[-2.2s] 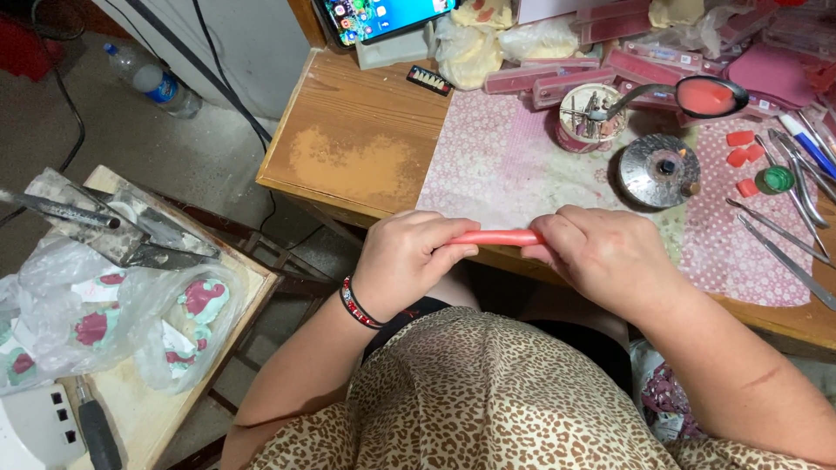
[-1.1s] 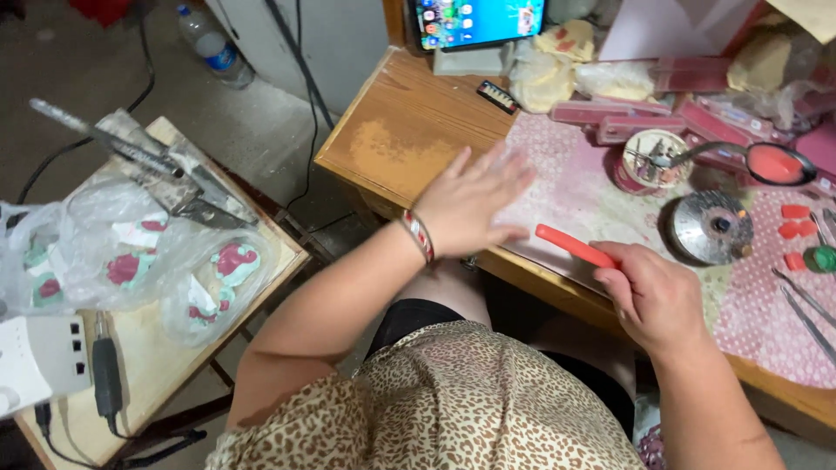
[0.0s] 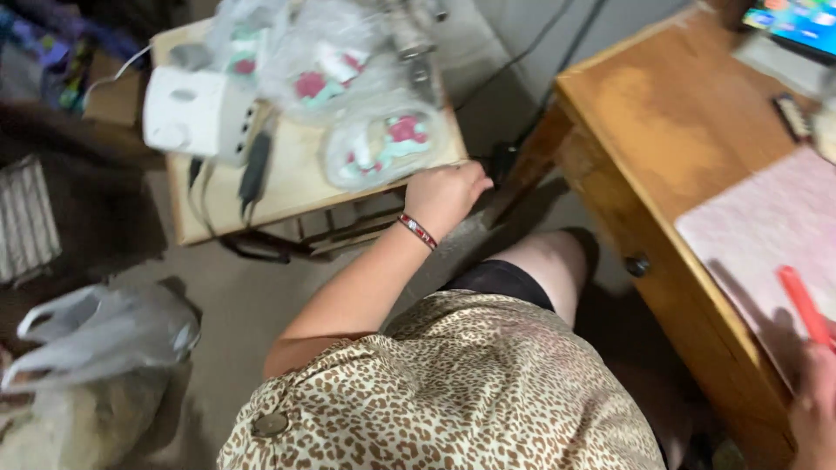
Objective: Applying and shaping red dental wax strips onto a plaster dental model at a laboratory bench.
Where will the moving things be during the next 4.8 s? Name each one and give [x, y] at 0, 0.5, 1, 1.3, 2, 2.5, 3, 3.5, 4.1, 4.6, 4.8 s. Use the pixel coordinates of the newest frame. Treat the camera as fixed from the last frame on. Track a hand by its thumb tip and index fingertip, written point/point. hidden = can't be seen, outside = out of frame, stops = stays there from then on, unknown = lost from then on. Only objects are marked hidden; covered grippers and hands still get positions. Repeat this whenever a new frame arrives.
long red wax roll: [810, 320] [807, 312] [804, 303] [802, 297] [822, 296] [827, 306] [822, 311] outside outside outside outside
mint and pink plaster dental model: [405, 132] [405, 132] [403, 134] [421, 99] [746, 269] [758, 273] [748, 277] [775, 264] stops
left hand: [486, 180]/[470, 183] [405, 147]/[393, 127] [404, 135]/[394, 116] [417, 107]/[412, 81] [750, 264]/[763, 244] [752, 265]/[792, 237] [760, 261]/[790, 243] [804, 289]/outside outside outside outside

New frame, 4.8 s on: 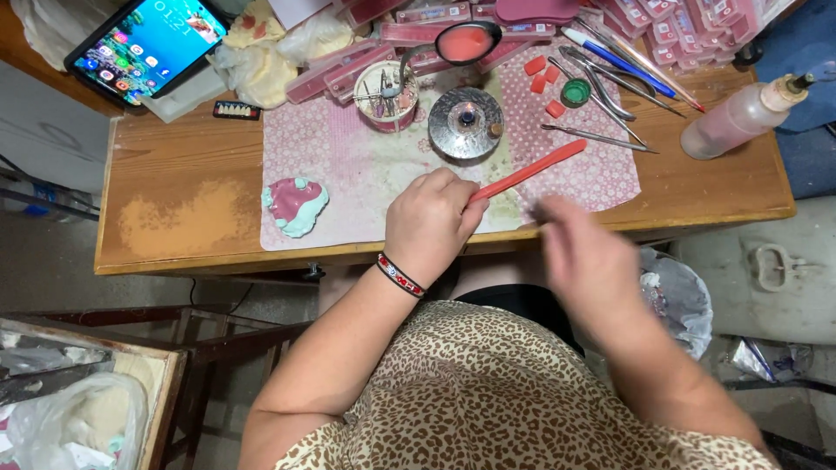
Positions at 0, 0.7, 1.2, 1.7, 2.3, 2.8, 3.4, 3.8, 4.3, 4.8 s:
long red wax roll: [520, 175] [520, 174] [513, 173] [463, 171] stops
flat-handled steel scalpel: [537, 213] [494, 210] [496, 213] [485, 191] stops
short red wax segment: hidden hidden hidden [415, 202] [406, 218] [414, 209] [412, 217] [460, 120] [476, 107] [292, 186]
left hand: [479, 199]/[474, 192] [480, 199]/[470, 195] [473, 201]/[466, 198] [431, 207]/[424, 182] [414, 212]/[411, 207] [411, 206]/[407, 199] [408, 226]/[406, 207] [359, 211]/[322, 164] [318, 232]/[291, 214] [312, 234]/[289, 214]
right hand: [554, 232]/[556, 206] [519, 244]/[503, 220] [517, 236]/[516, 219] [484, 198]/[479, 191] [416, 211]/[419, 226] [428, 202]/[427, 217] [421, 222]/[420, 208] [463, 130]/[468, 114] [480, 111]/[488, 91] [296, 189]/[295, 171]

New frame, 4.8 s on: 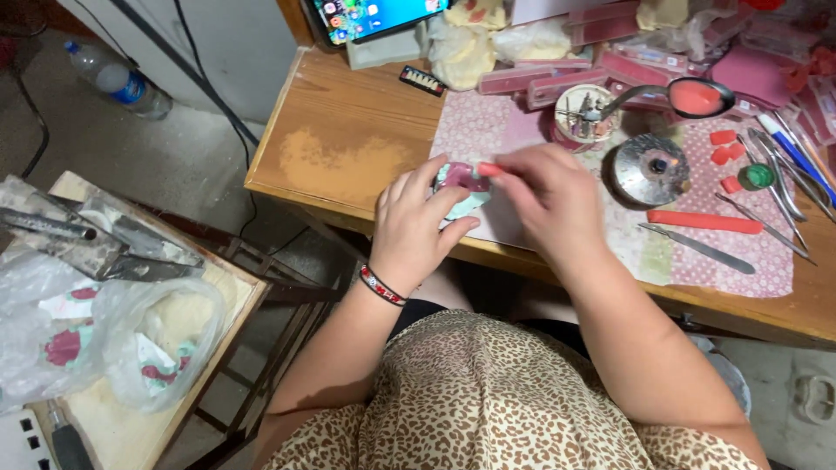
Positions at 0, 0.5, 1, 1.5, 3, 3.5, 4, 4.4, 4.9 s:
long red wax roll: [704, 222] [704, 222] [704, 222] [704, 222] [709, 221] [715, 221] [622, 258] [662, 234] [672, 240]
mint and pink plaster dental model: [462, 189] [451, 189] [448, 187] [451, 188] [471, 195] [509, 192] [519, 187] stops
flat-handled steel scalpel: [700, 248] [700, 248] [700, 248] [700, 248] [700, 248] [700, 248] [700, 248] [735, 252] [815, 263]
short red wax segment: [490, 170] [461, 163] [460, 162] [461, 163] [462, 174] [491, 178] stops
left hand: [478, 220]/[465, 194] [466, 217]/[459, 196] [458, 215]/[456, 194] [456, 178]/[454, 152] [471, 234]/[472, 134] [521, 230]/[493, 148] [635, 273]/[639, 245] [644, 245]/[652, 220] [648, 246]/[662, 231]
right hand: [492, 174]/[500, 157] [463, 169]/[466, 162] [466, 171]/[470, 160] [466, 174]/[470, 160] [748, 234]/[751, 221] [716, 228]/[728, 218] [606, 282]/[623, 266] [728, 266]/[730, 251] [774, 278]/[768, 257]

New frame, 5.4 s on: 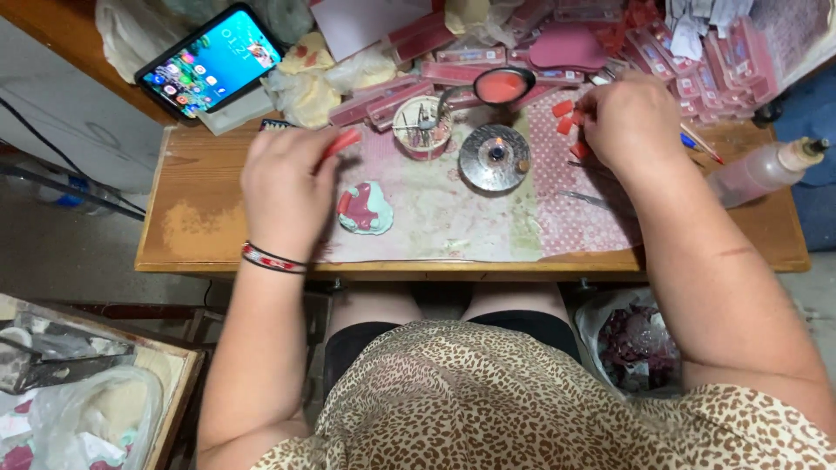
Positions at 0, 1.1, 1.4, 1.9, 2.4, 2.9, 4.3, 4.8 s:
long red wax roll: [333, 146] [302, 169] stops
small red wax piece: [577, 116] [573, 134] [536, 163] [473, 213] [463, 211] [463, 217] [497, 147] [500, 154]
thin steel wax carver: [583, 166] [583, 166] [583, 166] [606, 176] [550, 216] [539, 218] [568, 168] [573, 165]
left hand: [343, 153]/[344, 136] [395, 219]/[399, 206] [497, 231]/[495, 211] [477, 223]/[472, 201] [471, 218]/[470, 199] [471, 223]/[469, 204] [470, 229]/[469, 205] [471, 231]/[471, 212]
right hand: [576, 119]/[585, 108] [577, 134]/[582, 121] [494, 226]/[501, 213] [636, 190]/[630, 177] [530, 216]/[538, 213] [524, 217]/[534, 213] [549, 166]/[563, 157] [562, 154]/[573, 162]

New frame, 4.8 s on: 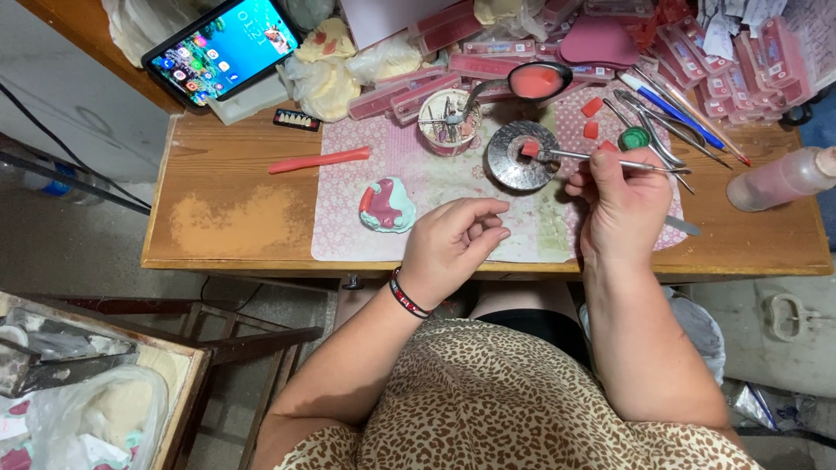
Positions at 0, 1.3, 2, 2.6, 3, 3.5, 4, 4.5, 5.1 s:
small red wax piece: [530, 149] [491, 219] [495, 227] [505, 240] [501, 239] [539, 139] [393, 220] stops
thin steel wax carver: [611, 162] [678, 179] [638, 182] stops
left hand: [502, 228]/[504, 209] [497, 228]/[492, 210] [496, 231]/[495, 216] [514, 252]/[510, 233] [513, 255]/[506, 233] [377, 242]/[361, 176] [387, 237]/[367, 163] stops
right hand: [596, 150]/[606, 158] [677, 167]/[670, 160] [512, 230]/[507, 220] [516, 245]/[506, 235] [510, 244]/[501, 228] [534, 150]/[543, 128] [403, 229]/[395, 216] [397, 229]/[396, 217] [389, 230]/[386, 212]

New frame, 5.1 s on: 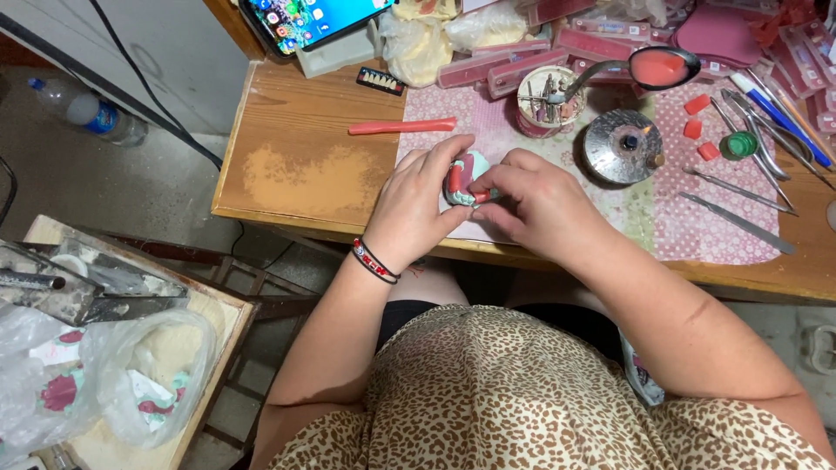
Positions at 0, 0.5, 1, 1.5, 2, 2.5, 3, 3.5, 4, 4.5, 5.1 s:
mint and pink plaster dental model: [466, 179] [468, 176] [470, 176] [467, 178] [467, 177] [469, 178] [467, 179] [471, 178] [491, 183] [502, 187] [483, 173]
short red wax segment: [455, 178] [455, 178] [455, 177] [455, 178] [455, 178] [455, 178] [455, 179] [458, 178] [478, 167] [494, 166] [491, 161]
small red wax piece: [708, 151] [708, 151] [708, 151] [708, 151] [708, 151] [708, 151] [708, 151] [708, 151] [708, 151] [703, 154] [616, 214]
left hand: [471, 215]/[472, 136] [470, 214]/[471, 135] [467, 213]/[466, 135] [469, 213]/[464, 134] [469, 215]/[464, 137] [469, 215]/[465, 139] [469, 216]/[465, 139] [469, 211]/[467, 134] [487, 224]/[489, 125] [489, 226]/[507, 127] [571, 235]/[583, 176]
right hand: [477, 210]/[477, 190] [474, 204]/[478, 194] [477, 202]/[480, 195] [477, 203]/[482, 195] [479, 203]/[481, 190] [478, 203]/[479, 190] [472, 204]/[475, 197] [472, 205]/[477, 187] [767, 135]/[782, 127] [710, 152]/[716, 142] [623, 223]/[661, 206]

